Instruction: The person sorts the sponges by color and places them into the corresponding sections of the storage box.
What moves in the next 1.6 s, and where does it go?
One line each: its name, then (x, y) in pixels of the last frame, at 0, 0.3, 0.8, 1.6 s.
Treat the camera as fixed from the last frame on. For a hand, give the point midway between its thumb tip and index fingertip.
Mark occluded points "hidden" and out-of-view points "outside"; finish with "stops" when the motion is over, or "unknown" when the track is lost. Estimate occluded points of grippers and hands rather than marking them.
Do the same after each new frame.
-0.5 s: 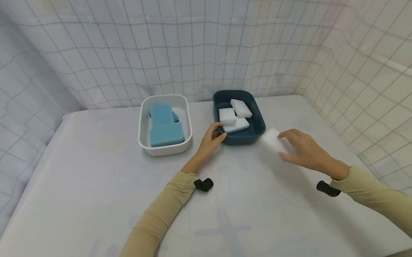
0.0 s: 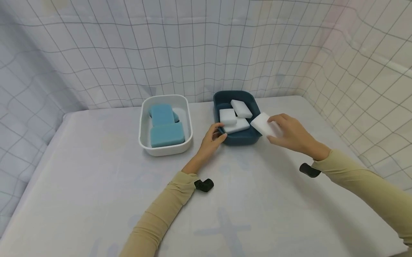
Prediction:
white rectangular sponge: (264, 125) (257, 118) (246, 116) (239, 122)
right hand: (262, 129) (254, 122) (243, 118) (235, 126)

